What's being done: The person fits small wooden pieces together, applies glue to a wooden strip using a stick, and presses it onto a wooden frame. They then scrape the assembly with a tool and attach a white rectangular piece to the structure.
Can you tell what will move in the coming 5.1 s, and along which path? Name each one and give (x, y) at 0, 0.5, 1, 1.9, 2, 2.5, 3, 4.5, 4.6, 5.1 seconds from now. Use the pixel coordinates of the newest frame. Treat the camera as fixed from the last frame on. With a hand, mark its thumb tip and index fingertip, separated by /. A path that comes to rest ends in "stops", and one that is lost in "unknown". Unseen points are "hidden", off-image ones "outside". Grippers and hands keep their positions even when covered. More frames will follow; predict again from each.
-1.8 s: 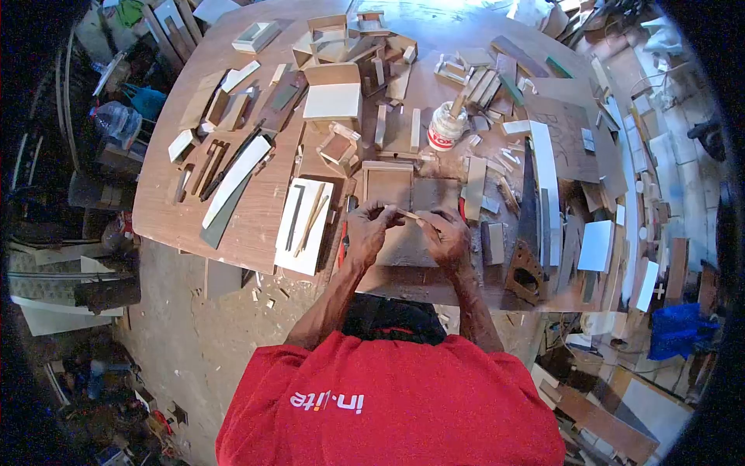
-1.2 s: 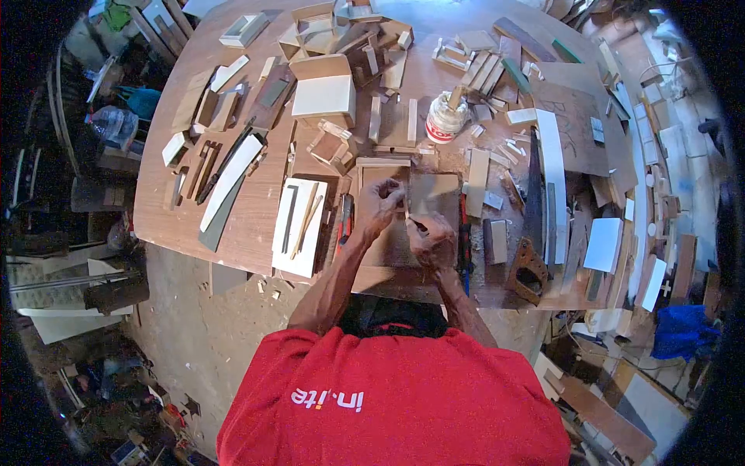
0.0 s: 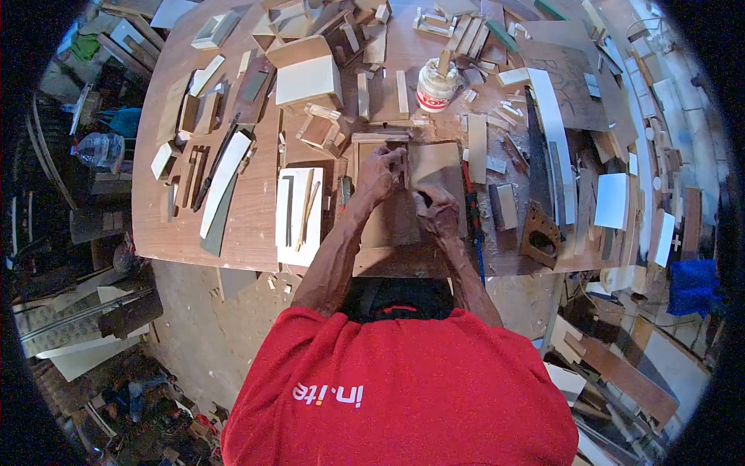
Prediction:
thin wooden strip: (407, 170) (405, 170) (406, 168) (406, 171) (405, 170) (408, 159) (405, 160) (409, 168) (409, 167) (383, 157)
left hand: (397, 170)/(404, 152) (397, 170)/(403, 150) (392, 174)/(400, 151) (402, 167)/(399, 149) (402, 167)/(399, 149) (405, 162)/(409, 154) (403, 163)/(409, 159) (402, 161)/(404, 156) (401, 160)/(403, 155) (368, 151)/(374, 147)
right hand: (416, 194)/(418, 186) (406, 192)/(412, 188) (406, 198)/(412, 196) (403, 198)/(411, 197) (403, 200)/(409, 196) (419, 186)/(424, 185) (419, 198)/(427, 195) (421, 201)/(427, 198) (420, 202)/(427, 197) (474, 100)/(479, 95)

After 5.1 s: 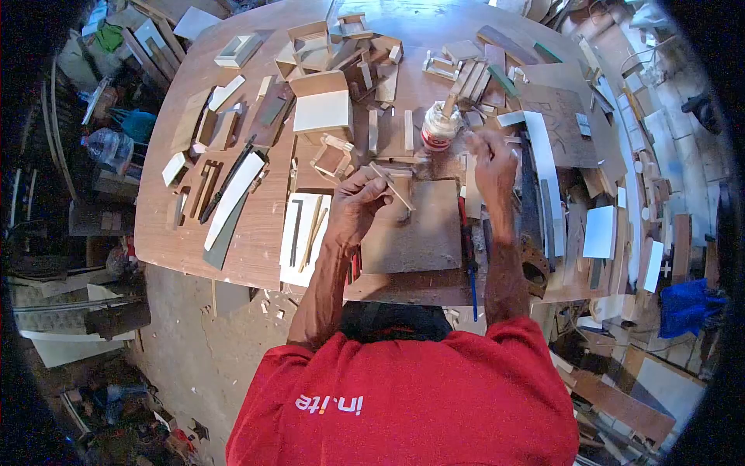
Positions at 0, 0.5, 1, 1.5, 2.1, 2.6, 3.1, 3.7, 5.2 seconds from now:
thin wooden strip: (392, 186) (388, 183) (392, 172) (411, 170) (406, 186) (406, 196) (422, 220) (418, 198) (398, 187)
long wooden glue stick: (449, 104) (452, 99) (503, 94) (504, 155) (494, 188) (491, 188) (482, 186) (502, 197) (468, 233)
left hand: (380, 180)/(385, 177) (377, 176)/(382, 174) (380, 168)/(386, 167) (402, 165)/(407, 163) (399, 180)/(403, 183) (390, 186)/(397, 182) (408, 205)/(420, 200) (408, 192)/(413, 191) (387, 181)/(392, 182)
right hand: (473, 140)/(478, 136) (443, 101)/(453, 104) (518, 83)/(519, 91) (543, 135)/(534, 144) (524, 164)/(515, 170) (541, 199)/(530, 202) (533, 208)/(527, 209) (544, 224)/(539, 209) (490, 278)/(492, 261)

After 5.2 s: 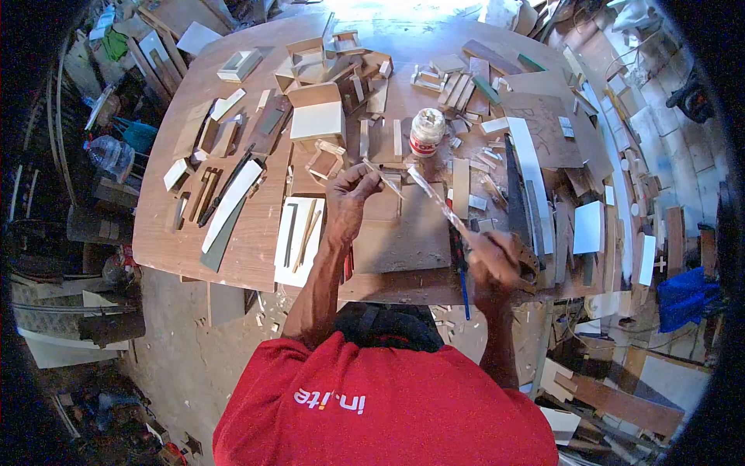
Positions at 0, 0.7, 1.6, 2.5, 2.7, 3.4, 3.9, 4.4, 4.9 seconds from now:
thin wooden strip: (384, 179) (393, 187) (395, 195) (397, 201) (396, 204) (368, 169) (376, 164) (384, 169) (380, 175)
long wooden glue stick: (448, 213) (460, 214) (443, 205) (454, 173) (472, 137) (438, 150) (438, 189) (443, 196) (468, 150)
left hand: (374, 173)/(379, 175) (383, 180)/(386, 181) (395, 185)/(393, 185) (386, 190)/(389, 190) (385, 194)/(388, 194) (354, 164)/(357, 168) (363, 161)/(366, 163) (371, 166)/(375, 165) (367, 171)/(371, 169)
right hand: (473, 255)/(474, 238) (489, 239)/(483, 222) (466, 222)/(463, 209) (482, 202)/(483, 187) (493, 154)/(494, 143) (481, 172)/(480, 160) (468, 212)/(469, 197) (476, 220)/(477, 207) (494, 167)/(495, 157)

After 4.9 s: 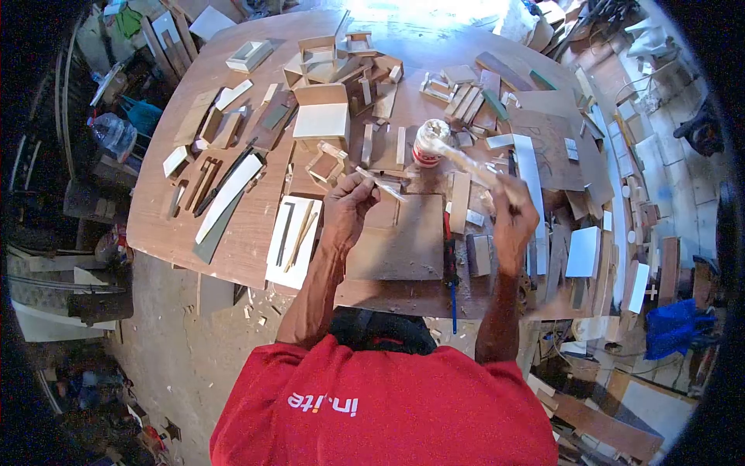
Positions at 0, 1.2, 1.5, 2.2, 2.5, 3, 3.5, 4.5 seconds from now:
thin wooden strip: (381, 185) (374, 187) (393, 195) (393, 204) (402, 216) (404, 221) (404, 217) (400, 214)
long wooden glue stick: (471, 169) (447, 121) stops
left hand: (368, 180)/(372, 179) (363, 181)/(368, 185) (378, 185)/(384, 189) (379, 194)/(386, 195) (389, 202)/(394, 199) (394, 209)/(399, 205) (394, 205)/(399, 201) (390, 202)/(395, 197)
right hand: (496, 189)/(498, 179) (442, 144)/(442, 133) (422, 201)/(404, 185) (430, 231)/(413, 222) (436, 225)/(411, 201) (435, 212)/(408, 193) (432, 215)/(409, 201) (431, 230)/(406, 218)

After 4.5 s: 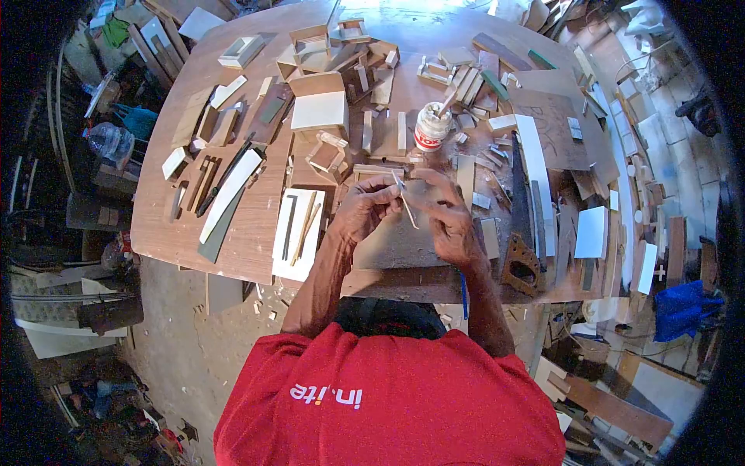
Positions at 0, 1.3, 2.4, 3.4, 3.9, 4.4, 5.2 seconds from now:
thin wooden strip: (405, 200) (392, 199) (400, 198) (396, 198) (397, 199) (399, 194) (430, 177)
wooden frame panel: (377, 190) (377, 190) (377, 190) (377, 190) (377, 190) (382, 190) (426, 200)
left hand: (394, 188)/(399, 183) (395, 195)/(387, 198) (399, 191)/(389, 188) (400, 189)/(391, 186) (399, 187)/(391, 185) (393, 180)/(393, 159) (406, 174)/(406, 172)
right hand: (437, 215)/(411, 204) (421, 234)/(417, 219) (402, 218)/(421, 193) (396, 205)/(418, 184) (399, 202)/(418, 186) (395, 204)/(416, 187) (445, 193)/(461, 176)

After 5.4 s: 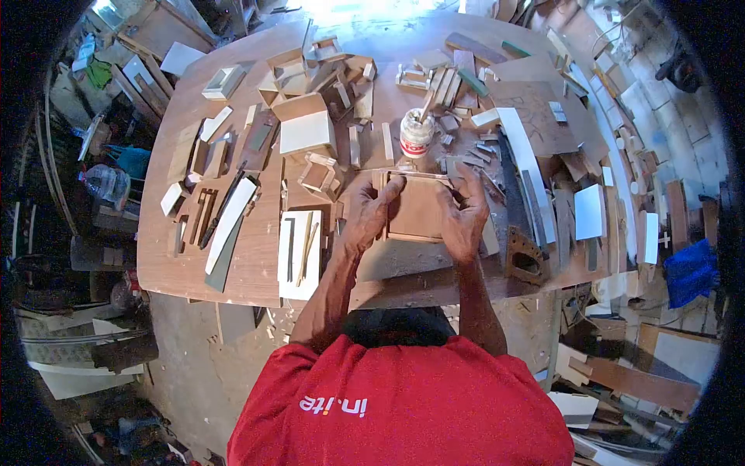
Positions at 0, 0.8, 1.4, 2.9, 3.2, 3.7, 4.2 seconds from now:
thin wooden strip: (419, 176) (425, 183) (431, 185) (422, 181) (418, 182) (413, 184) (416, 192)
wooden frame panel: (416, 206) (422, 216) (427, 219) (417, 217) (412, 218) (410, 223) (412, 226)
left hand: (400, 178)/(399, 189) (402, 187)/(399, 200) (409, 188)/(405, 201) (394, 182)/(391, 199) (391, 189)/(392, 190) (386, 190)/(389, 187) (389, 192)/(385, 203)
right hand: (440, 188)/(456, 167) (464, 193)/(474, 169) (468, 196)/(472, 175) (469, 187)/(459, 172) (456, 184)/(452, 169) (456, 182)/(449, 168) (443, 197)/(450, 175)

